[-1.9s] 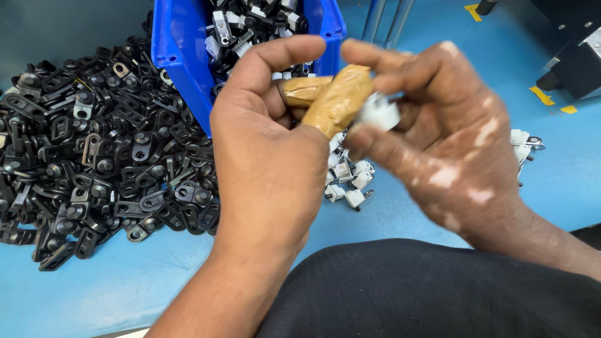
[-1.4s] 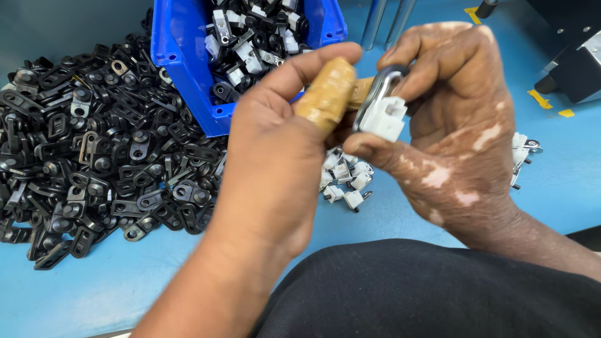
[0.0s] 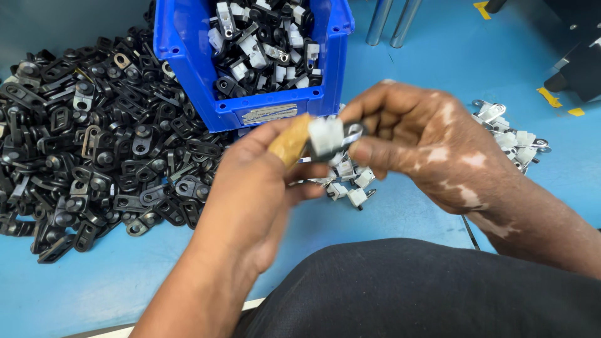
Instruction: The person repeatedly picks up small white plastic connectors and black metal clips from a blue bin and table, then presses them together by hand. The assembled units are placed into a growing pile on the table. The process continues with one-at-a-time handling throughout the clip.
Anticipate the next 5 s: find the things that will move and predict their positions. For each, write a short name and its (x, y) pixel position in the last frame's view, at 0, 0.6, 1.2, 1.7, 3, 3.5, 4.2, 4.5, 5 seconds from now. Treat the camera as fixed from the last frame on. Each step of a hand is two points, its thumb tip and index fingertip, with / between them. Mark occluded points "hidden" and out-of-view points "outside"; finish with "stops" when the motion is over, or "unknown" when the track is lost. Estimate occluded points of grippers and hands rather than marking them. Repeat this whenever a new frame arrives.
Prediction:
black oval clip: hidden hidden (224, 161) (241, 168) (304, 115) (319, 89) (338, 82) (347, 79) (362, 74)
white connector with metal tab: hidden hidden (317, 161) (358, 126) (339, 113) (346, 76) (379, 79) (401, 68) (418, 63)
left hand: (295, 148)/(310, 130) (226, 171)/(220, 150) (213, 168)/(213, 138) (231, 152)/(248, 149) (287, 124)/(315, 124) (331, 112)/(320, 62) (341, 112)/(329, 79) (334, 90)/(333, 78) (342, 85)/(330, 44)
right hand: (343, 167)/(335, 143) (300, 178)/(300, 153) (323, 167)/(313, 160) (370, 117)/(358, 105) (350, 128)/(337, 99) (350, 99)/(342, 72) (353, 114)/(392, 64) (372, 104)/(417, 51) (389, 79)/(393, 64)

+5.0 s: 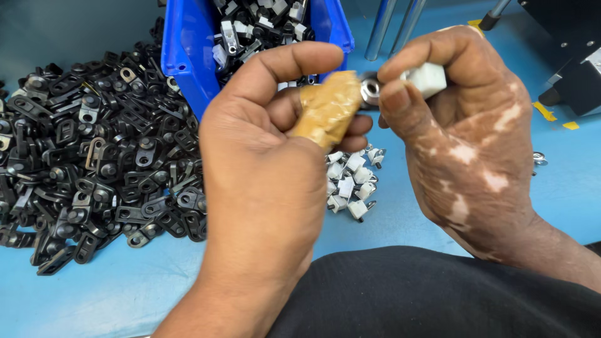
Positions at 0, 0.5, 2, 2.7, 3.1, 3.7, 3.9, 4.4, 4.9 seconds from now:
black oval clip: (366, 91) (356, 94) (364, 122) hidden hidden hidden hidden hidden hidden
white connector with metal tab: (421, 82) (384, 100) (369, 148) hidden hidden hidden hidden hidden hidden
black oval clip: hidden hidden hidden hidden (278, 162) (321, 159) (332, 154) (319, 138) (341, 116)
white connector with metal tab: hidden hidden hidden hidden hidden (363, 129) (355, 131) (353, 142) (362, 111)
left hand: (347, 101)/(336, 62) (326, 130)/(334, 59) (338, 147)/(338, 123) (198, 196)/(209, 175) (261, 159)/(269, 149) (299, 156)/(314, 140) (309, 151)/(329, 146) (306, 147)/(331, 152) (345, 144)/(340, 95)
right hand: (392, 97)/(397, 82) (363, 116)/(366, 76) (359, 184)/(387, 130) (352, 175)/(357, 152) (334, 203)/(339, 176) (370, 147)/(359, 124) (360, 146)/(350, 124) (370, 156)/(361, 132) (367, 131)/(359, 104)

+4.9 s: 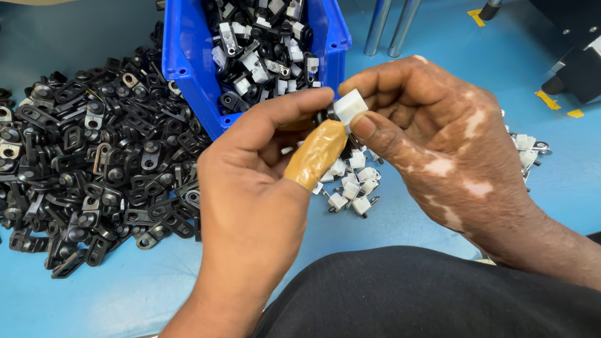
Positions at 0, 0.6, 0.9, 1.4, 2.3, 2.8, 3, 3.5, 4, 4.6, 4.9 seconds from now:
black oval clip: (329, 115) (333, 157) hidden hidden (141, 236) (143, 233) (142, 235) (142, 243) (142, 242) hidden hidden
white connector with metal tab: (350, 108) (337, 137) (226, 159) (147, 227) (155, 227) (157, 225) (156, 227) (157, 235) (158, 233) stops
left hand: (334, 142)/(326, 93) (314, 170)/(318, 123) (217, 176)/(203, 154) (144, 251)/(139, 245) (149, 250)/(145, 232) (150, 256)/(148, 230) (150, 253)/(147, 232) (153, 256)/(147, 237) (155, 250)/(147, 234) (155, 246)/(147, 230) (158, 243)/(148, 229)
right hand: (355, 128)/(347, 100) (361, 164)/(359, 121) (409, 193)/(417, 167) (414, 194)/(413, 177) (413, 196)/(414, 183) (417, 198)/(419, 184) (416, 197)/(418, 183) (419, 194)/(419, 178) stops

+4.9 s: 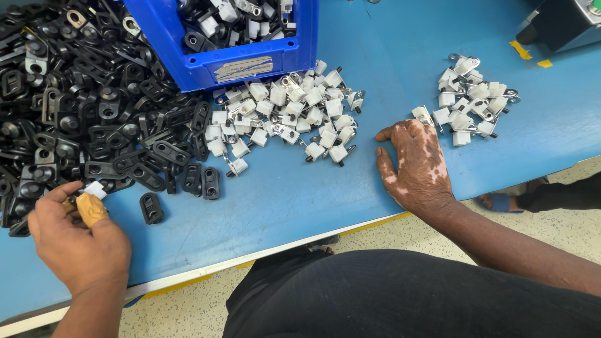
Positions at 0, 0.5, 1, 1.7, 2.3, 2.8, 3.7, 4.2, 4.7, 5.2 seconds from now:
black oval clip: hidden hidden hidden hidden hidden hidden (356, 84) (365, 75) hidden hidden
white connector with metal tab: (95, 191) (97, 185) (94, 182) (97, 177) (81, 180) (64, 152) (372, 69) (385, 62) (390, 61) (409, 51)
left hand: (90, 203)/(75, 187) (91, 212)/(80, 189) (94, 214)/(80, 192) (95, 191)/(80, 178) (84, 193)/(72, 176) (65, 149)/(34, 125) (331, 96)/(329, 63) (353, 63)/(358, 58) (350, 72)/(358, 73) (378, 63)/(368, 48)
right hand: (382, 154)/(383, 136) (384, 151)/(385, 133) (387, 149)/(389, 131) (387, 151)/(387, 133) (385, 148)/(387, 133) (391, 144)/(401, 129) (375, 83)/(370, 46) (376, 87)/(386, 39) (399, 72)/(373, 40) (415, 55)/(422, 8)

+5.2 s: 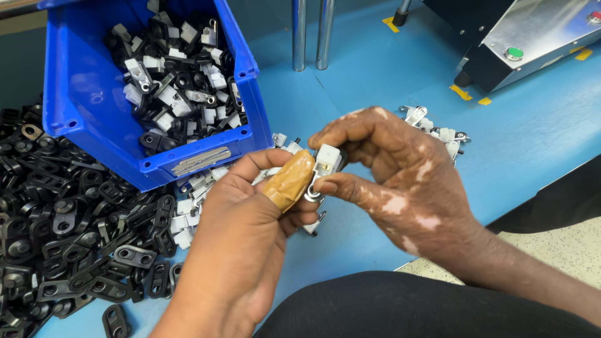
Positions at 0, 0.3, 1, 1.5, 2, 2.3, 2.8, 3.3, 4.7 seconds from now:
black oval clip: hidden hidden hidden (311, 123) (301, 163) (294, 185) (268, 235) hidden hidden
white connector with metal tab: (326, 162) (338, 146) (358, 127) (359, 119) (306, 196) (305, 219) (282, 238) hidden hidden
black oval clip: (116, 322) (116, 322) (116, 322) (116, 322) (116, 322) (116, 322) (116, 322) (127, 335) (205, 237)
left hand: (306, 170)/(299, 154) (304, 167)/(298, 133) (310, 137)/(294, 102) (299, 133)/(289, 102) (280, 195)/(261, 152) (274, 202)/(267, 170) (235, 222)/(257, 203) (174, 334)/(146, 309) (196, 206)/(232, 216)
right hand: (323, 180)/(323, 137) (340, 174)/(342, 133) (328, 147)/(342, 114) (328, 136)/(336, 111) (297, 226)/(309, 184) (286, 250)/(311, 193) (274, 281)/(294, 223) (286, 161)/(299, 124) (253, 222)/(233, 195)

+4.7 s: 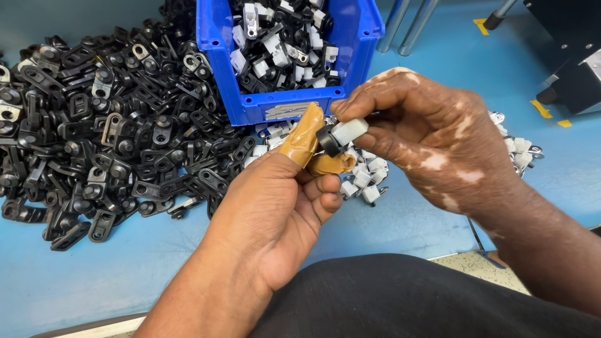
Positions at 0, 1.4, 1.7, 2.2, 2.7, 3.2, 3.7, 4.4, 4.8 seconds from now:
black oval clip: (329, 141) (368, 95) (402, 85) (425, 88) (432, 71) (412, 86) (408, 86) (407, 89) (410, 75)
white connector with metal tab: (349, 131) (379, 92) (402, 87) (423, 93) (418, 95) (413, 97) (408, 98) (407, 102) (407, 105)
left hand: (301, 127)/(327, 146) (332, 103)/(341, 81) (366, 96)/(369, 91) (373, 118)/(385, 108) (372, 117)/(386, 113) (369, 123)/(385, 114) (370, 128)/(384, 118) (371, 132)/(383, 121) (382, 122)/(379, 113)
right hand: (363, 145)/(355, 114) (382, 116)/(398, 76) (404, 111)/(424, 72) (417, 111)/(440, 81) (416, 111)/(435, 81) (410, 112)/(427, 84) (403, 115)/(421, 86) (402, 120)/(421, 89) (403, 125)/(420, 91)

